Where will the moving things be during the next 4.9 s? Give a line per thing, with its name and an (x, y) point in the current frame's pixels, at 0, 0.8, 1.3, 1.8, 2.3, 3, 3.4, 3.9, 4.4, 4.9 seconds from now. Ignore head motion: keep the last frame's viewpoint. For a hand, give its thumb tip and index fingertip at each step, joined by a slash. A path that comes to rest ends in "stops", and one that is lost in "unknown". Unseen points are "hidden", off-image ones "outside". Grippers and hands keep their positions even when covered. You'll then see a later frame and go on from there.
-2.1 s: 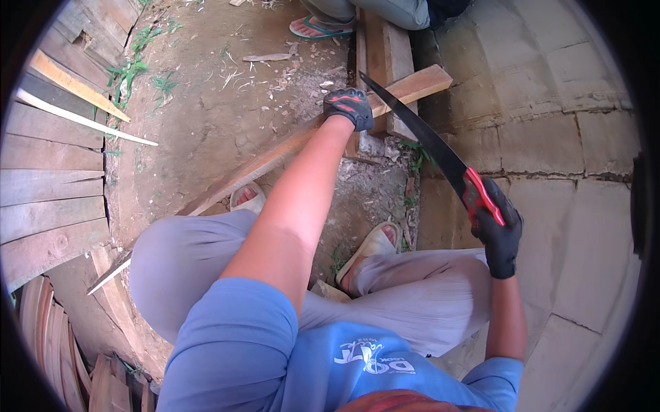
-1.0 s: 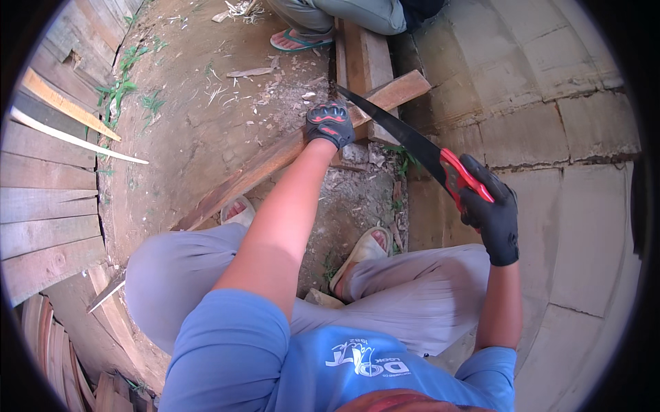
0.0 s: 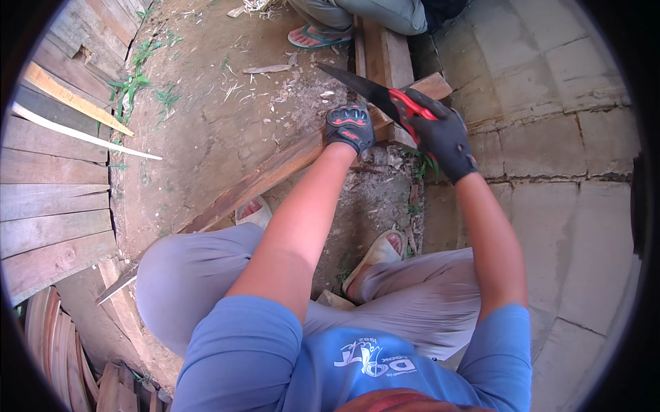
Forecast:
hand saw with red handle: (379, 97) (396, 109) (371, 92) (474, 194) (479, 185) (431, 133) (443, 137) (450, 136) (452, 134) (425, 133)
long wooden plank: (286, 163) (282, 163) (283, 163) (290, 159) (287, 162) (287, 161) (293, 156) (312, 147) (310, 165) (306, 170)
left hand: (364, 126)/(361, 119) (360, 123)/(356, 117) (361, 125)/(355, 117) (363, 126)/(357, 117) (364, 127)/(359, 118) (364, 128)/(358, 118) (363, 131)/(351, 113) (356, 143)/(346, 102) (366, 150)/(357, 122) (368, 152)/(355, 131)
right hand: (415, 122)/(412, 98) (444, 138)/(432, 119) (406, 106)/(399, 89) (518, 250)/(521, 214) (525, 242)/(529, 208) (473, 171)/(471, 144) (469, 178)/(471, 148) (461, 173)/(463, 145) (470, 184)/(475, 153) (445, 177)/(448, 148)

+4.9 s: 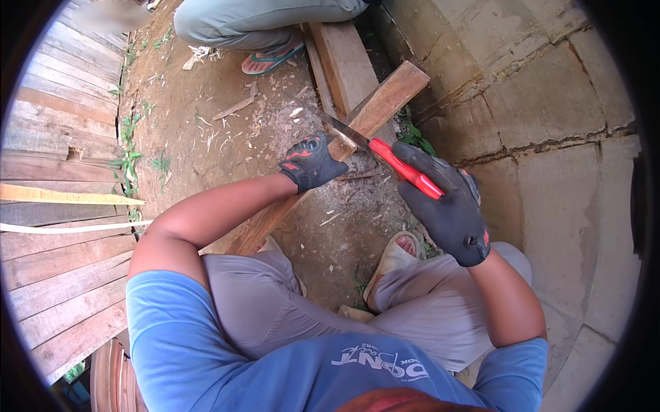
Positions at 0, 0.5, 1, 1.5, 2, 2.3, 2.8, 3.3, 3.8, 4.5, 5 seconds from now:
hand saw with red handle: (366, 144) (372, 151) (367, 149) (398, 169) (330, 116) (380, 154) (325, 113) (425, 192) (311, 110) (328, 120) (381, 151)
right hand: (406, 189)/(401, 153) (417, 197)/(413, 159) (436, 193)/(411, 171) (449, 217)/(442, 183) (374, 152)/(365, 126) (429, 199)/(427, 158) (365, 147)/(361, 118) (467, 252)/(473, 211) (345, 136)/(342, 107) (376, 144)/(359, 122) (434, 197)/(427, 161)

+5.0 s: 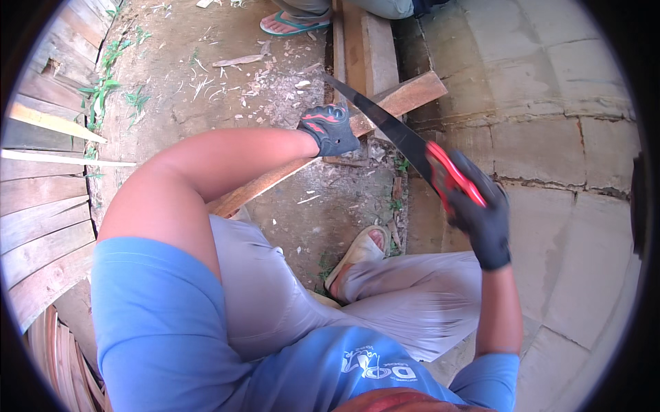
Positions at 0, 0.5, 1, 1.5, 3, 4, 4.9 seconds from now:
hand saw with red handle: (411, 145) (401, 145) (340, 82) (408, 140) (381, 111) (421, 158) (406, 145)
long wooden plank: (287, 171) (285, 171) (285, 174) (291, 158) (290, 170) (284, 161) (285, 159)
left hand: (351, 139)/(338, 124) (352, 140)/(337, 122) (355, 141)/(339, 125) (356, 140)/(341, 138) (355, 145)/(345, 135) (353, 145)/(342, 126) (359, 143)/(345, 121)
right hand: (450, 197)/(450, 167) (438, 192)/(438, 159) (371, 112)/(370, 87) (447, 187)/(449, 155) (403, 158)/(409, 125) (443, 210)/(451, 175) (430, 194)/(437, 160)

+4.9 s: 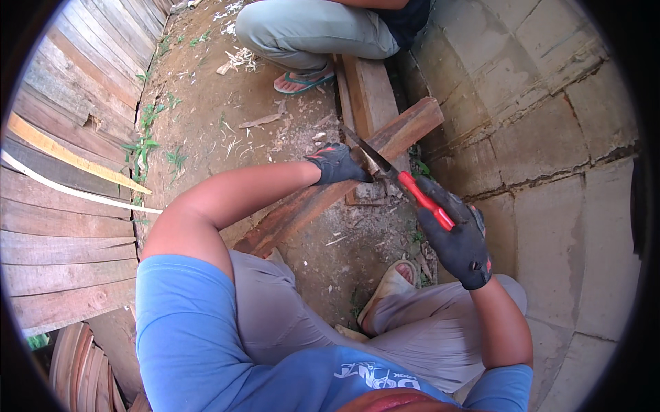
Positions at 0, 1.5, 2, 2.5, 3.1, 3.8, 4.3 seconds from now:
hand saw with red handle: (393, 174) (373, 154) (370, 152) (379, 154) (385, 159) (381, 159) (389, 166)
right hand: (424, 215)/(425, 182) (391, 184)/(392, 157) (389, 187)/(386, 157) (410, 184)/(412, 159) (418, 194)/(418, 166) (416, 199)/(416, 168) (427, 208)/(429, 179)

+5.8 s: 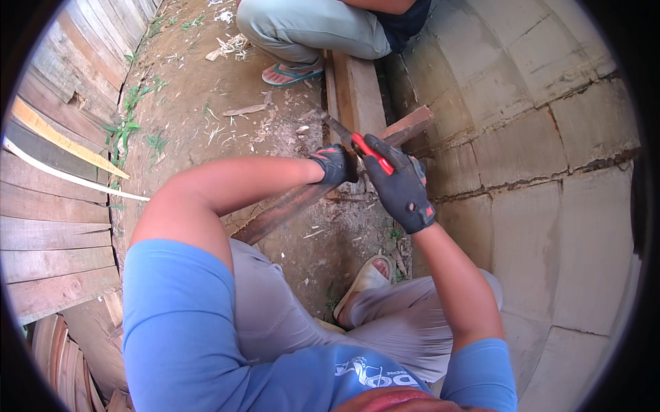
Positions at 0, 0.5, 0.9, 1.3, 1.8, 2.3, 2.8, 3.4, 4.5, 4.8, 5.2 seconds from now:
hand saw with red handle: (350, 137) (356, 150) (341, 146) (386, 138) (369, 138) (387, 136) (394, 137) (377, 131) (361, 130) (356, 126) (352, 126)
long wooden plank: (301, 199) (303, 199) (301, 201) (298, 201) (304, 197) (314, 192) (316, 191) (306, 196) (298, 201) stops
left hand: (355, 178)/(348, 171) (357, 178)/(352, 172) (354, 179)/(356, 170) (358, 180)/(343, 165) (364, 180)/(349, 169) (362, 165)/(355, 137) (362, 150)/(361, 138) (366, 184)/(343, 167) (360, 180)/(347, 172) (356, 182)/(345, 171) (352, 183)/(344, 171)
right hand: (373, 160)/(374, 142) (373, 181)/(371, 157) (358, 196)/(348, 167) (418, 178)/(420, 151) (393, 171)/(396, 151) (420, 157)/(414, 144) (438, 146)/(422, 143) (404, 159)/(403, 140) (379, 159)/(381, 134) (374, 158)/(377, 133) (372, 151)/(373, 132)

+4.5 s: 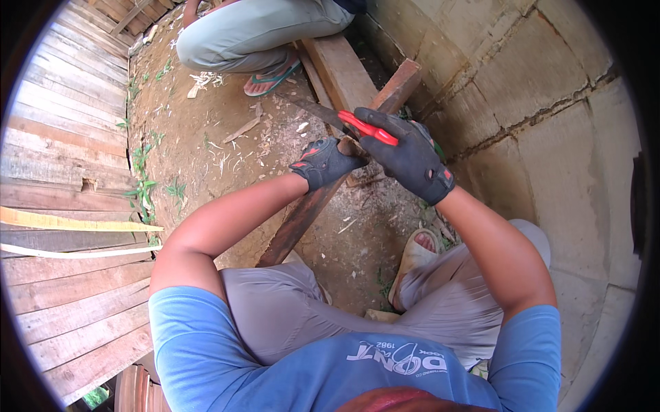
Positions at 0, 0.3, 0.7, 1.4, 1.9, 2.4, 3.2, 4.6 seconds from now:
hand saw with red handle: (334, 117) (328, 116) (325, 116) (408, 176) (427, 178) (315, 124) (404, 171) (416, 171)
right hand: (365, 141)/(359, 112) (359, 142)/(354, 112) (355, 135)/(352, 112) (456, 221)/(448, 187) (485, 230)/(483, 191) (347, 140)/(342, 115) (472, 214)/(463, 172) (472, 222)/(464, 185)

